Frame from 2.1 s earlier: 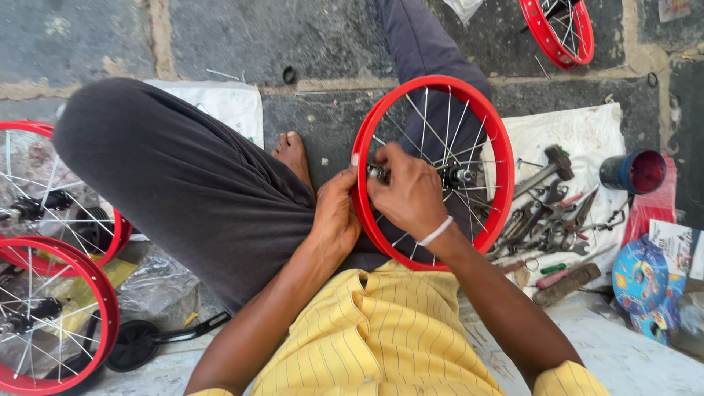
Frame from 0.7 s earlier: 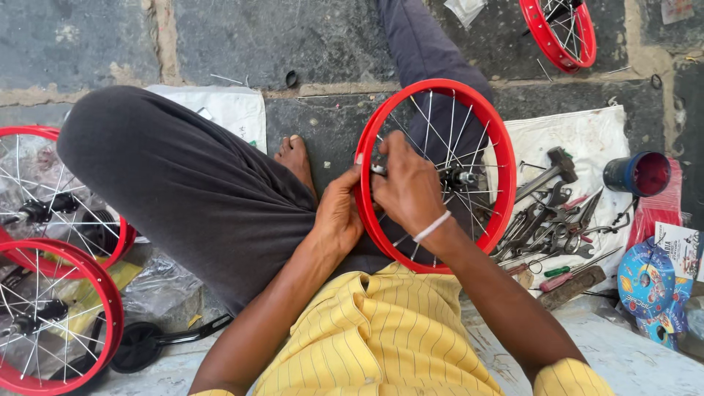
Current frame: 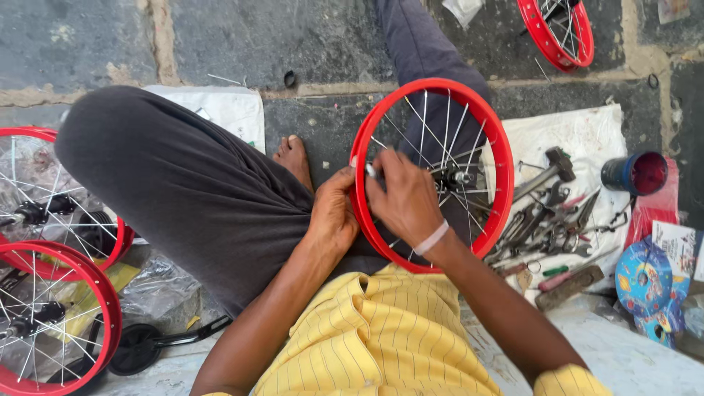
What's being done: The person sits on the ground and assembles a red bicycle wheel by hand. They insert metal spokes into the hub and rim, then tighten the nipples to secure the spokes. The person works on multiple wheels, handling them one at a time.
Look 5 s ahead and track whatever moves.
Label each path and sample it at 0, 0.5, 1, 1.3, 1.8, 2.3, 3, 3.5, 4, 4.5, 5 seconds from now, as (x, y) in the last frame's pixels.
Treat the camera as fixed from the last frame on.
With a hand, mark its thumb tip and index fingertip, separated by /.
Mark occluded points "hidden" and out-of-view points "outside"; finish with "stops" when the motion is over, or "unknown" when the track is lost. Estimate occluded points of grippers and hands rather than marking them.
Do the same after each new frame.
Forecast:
round metal spoke key: (373, 171) (374, 161) (375, 160) (372, 167) (375, 165) (377, 170) (377, 175) (384, 180) (378, 174) stops
left hand: (353, 166)/(363, 162) (356, 164)/(366, 158) (359, 163)/(371, 157) (358, 165)/(366, 162) (358, 164)/(369, 165) (347, 138)/(372, 154) (351, 170)/(367, 173) stops
right hand: (371, 173)/(381, 163) (377, 170)/(386, 152) (369, 170)/(381, 163) (369, 178)/(377, 170) (377, 176)/(387, 160) (379, 174)/(379, 157) (386, 189)/(388, 162) (392, 191)/(394, 165) (382, 181)/(393, 168) (378, 184)/(384, 149) (385, 183)/(385, 167)

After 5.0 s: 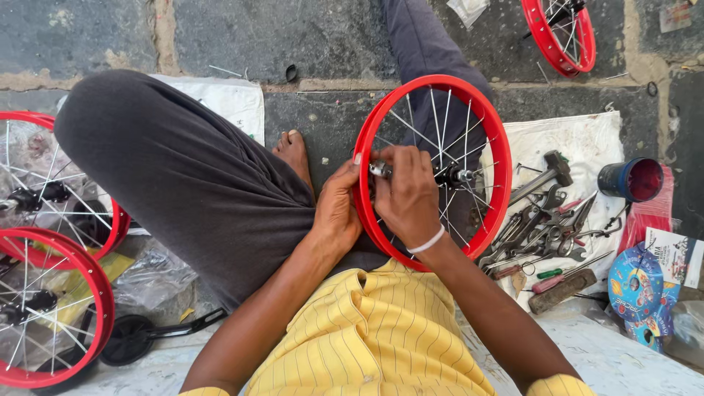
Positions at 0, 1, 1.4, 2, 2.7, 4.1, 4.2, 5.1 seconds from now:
red spoked bicycle wheel: (432, 173) (423, 167) (414, 158) (423, 169) (423, 171) stops
round metal spoke key: (380, 169) (364, 163) (364, 160) (366, 167) (368, 162) (369, 155) stops
left hand: (357, 162)/(368, 157) (368, 138)/(359, 128) (337, 161)/(348, 160) (351, 156)/(364, 156) (351, 158)/(368, 157) (349, 153)/(360, 152) stops
right hand: (387, 177)/(388, 161) (361, 177)/(359, 156) (366, 186)/(372, 170) (370, 176)/(377, 156) (364, 177)/(375, 167) (367, 162)/(372, 143) (362, 175)/(368, 146) (367, 162)/(376, 150)

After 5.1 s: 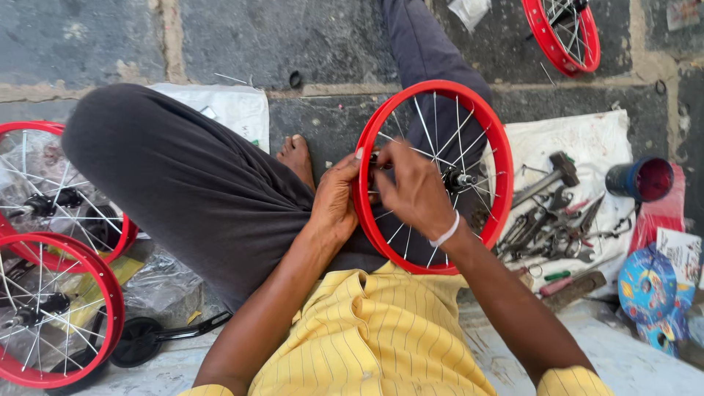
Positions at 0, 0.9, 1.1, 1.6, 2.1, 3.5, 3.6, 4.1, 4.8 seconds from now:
red spoked bicycle wheel: (433, 177) (431, 181) (433, 182) (427, 176) (434, 179) (295, 73) (286, 56) (282, 69) (415, 72)
round metal spoke key: (377, 160) (378, 166) (374, 164) (385, 158) (390, 176) (579, 50) (569, 55) (520, 81) (440, 123)
left hand: (359, 159)/(370, 157) (356, 160)/(366, 162) (356, 159)/(368, 159) (349, 121)/(353, 148) (367, 136)/(375, 162) (259, 30)/(261, 17) (262, 16)/(275, 28) (254, 28)/(258, 4) (387, 69)/(384, 46)
right hand: (376, 168)/(384, 156) (376, 174)/(384, 157) (371, 174)/(382, 167) (380, 165)/(392, 159) (390, 178)/(391, 169) (593, 81)/(566, 75) (580, 60)/(548, 61) (541, 6)/(520, 7) (423, 146)/(441, 137)

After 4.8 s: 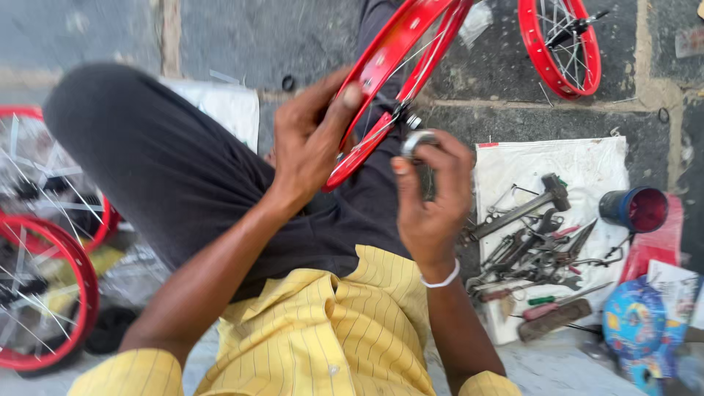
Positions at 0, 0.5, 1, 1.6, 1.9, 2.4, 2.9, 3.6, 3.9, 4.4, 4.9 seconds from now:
red spoked bicycle wheel: (391, 93) (417, 88) (420, 79) (419, 78) (412, 79) (427, 80) (428, 84) (430, 83) (449, 77) (427, 83) (432, 85)
round metal spoke key: (419, 144) (386, 112) (387, 82) (392, 95) (382, 88) (394, 87) (406, 92) (401, 97) (415, 100) (395, 99) (398, 105)
left hand: (358, 90)/(364, 67) (359, 87)/(364, 67) (369, 65)/(366, 62) (378, 74)/(373, 81) (371, 63)/(366, 44) (379, 65)/(371, 70) (400, 76)/(400, 87) (413, 44)/(387, 63) (416, 73)/(368, 98) (381, 67)/(368, 75) (403, 75)/(398, 74)
right hand: (401, 165)/(420, 158) (370, 126)/(398, 108) (372, 103)/(382, 65) (377, 98)/(390, 80) (369, 103)/(386, 84) (379, 105)/(388, 69) (386, 96)/(409, 86) (391, 108)/(405, 93) (406, 101)/(410, 82) (382, 98)/(391, 78) (379, 90)/(402, 86)

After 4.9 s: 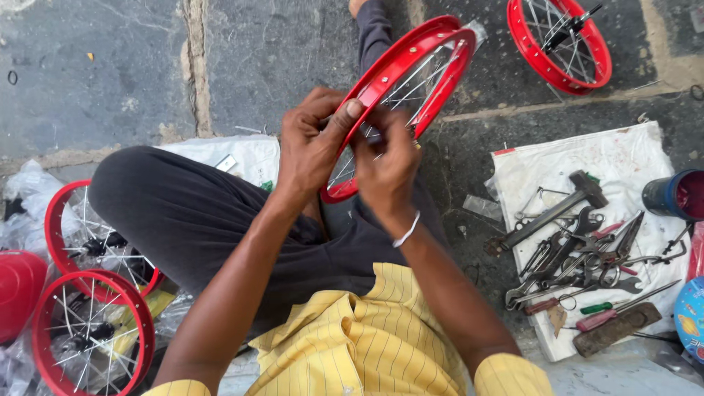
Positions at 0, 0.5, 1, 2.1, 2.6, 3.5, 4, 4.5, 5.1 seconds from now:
red spoked bicycle wheel: (397, 109) (378, 113) (389, 112) (393, 115) (392, 116) (378, 117) (382, 116) (395, 122) (376, 123)
round metal spoke key: (371, 132) (361, 128) (364, 131) (375, 126) (371, 119) (353, 122) (359, 119) (378, 131) (359, 123)
left hand: (364, 106)/(366, 105) (358, 74)/(343, 106) (352, 105)/(345, 125) (352, 113)/(349, 123) (358, 91)/(342, 123) (350, 89)/(358, 93) (340, 93)/(335, 92) (359, 113)/(345, 149) (352, 108)/(360, 120)
right hand: (351, 123)/(371, 115) (362, 142)/(370, 127) (371, 145)/(358, 108) (360, 129)/(377, 123) (366, 124)/(378, 105) (340, 105)/(356, 91) (344, 110)/(357, 94) (370, 140)/(381, 125) (357, 133)/(359, 121)

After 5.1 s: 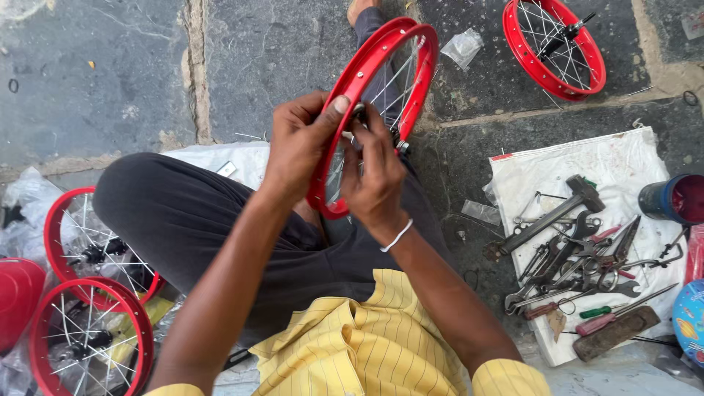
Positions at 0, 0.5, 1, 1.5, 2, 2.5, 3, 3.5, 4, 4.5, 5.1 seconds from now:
red spoked bicycle wheel: (373, 117) (377, 118) (377, 113) (388, 110) (396, 110) (388, 112) (383, 117) stops
round metal spoke key: (356, 117) (366, 116) (373, 124) (356, 115) (356, 125) (356, 124) (350, 141) (347, 151) (357, 139) (351, 136) (352, 122)
left hand: (349, 102)/(357, 114) (340, 100)/(338, 119) (361, 76)/(340, 113) (341, 98)/(327, 106) (350, 98)/(346, 98) (345, 103)/(321, 127) (369, 71)/(367, 66) (349, 91)/(350, 78) (338, 93)/(342, 81) (334, 111)/(330, 112) (339, 102)/(340, 128)
right hand: (354, 127)/(356, 115) (351, 119)/(367, 112) (360, 137)/(361, 128) (356, 144)/(350, 98) (352, 131)/(360, 109) (348, 132)/(343, 100) (353, 149)/(354, 135) (351, 157)/(345, 139) (369, 145)/(361, 119) (354, 143)/(349, 119) (345, 142)/(356, 115)

